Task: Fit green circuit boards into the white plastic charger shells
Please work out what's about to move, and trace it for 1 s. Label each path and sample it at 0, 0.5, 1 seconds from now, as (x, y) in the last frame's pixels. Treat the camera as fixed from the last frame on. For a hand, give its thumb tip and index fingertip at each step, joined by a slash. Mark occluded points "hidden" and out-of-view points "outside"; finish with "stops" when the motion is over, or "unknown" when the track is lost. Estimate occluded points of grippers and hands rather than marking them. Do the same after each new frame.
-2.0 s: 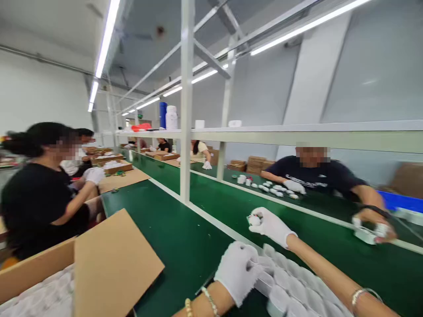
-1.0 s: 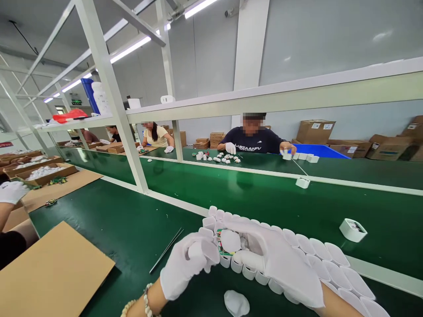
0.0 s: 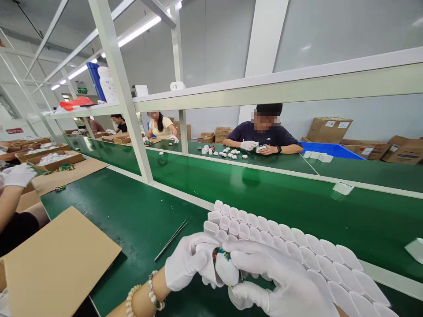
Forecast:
left hand: (210, 251)/(222, 249) (210, 251)/(223, 253) (234, 281)/(238, 255)
right hand: (234, 284)/(240, 295) (235, 278)/(234, 293) (215, 307)/(207, 253)

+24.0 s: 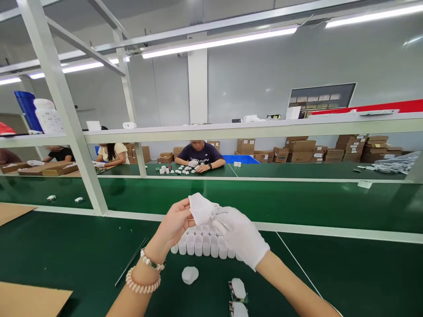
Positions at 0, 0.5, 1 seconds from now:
white work glove: (204, 211) (199, 205) (207, 231)
left hand: (203, 207)/(204, 204) (197, 191)/(192, 205) (200, 219)/(196, 225)
right hand: (216, 225)/(211, 222) (209, 196)/(208, 194) (215, 196)/(215, 201)

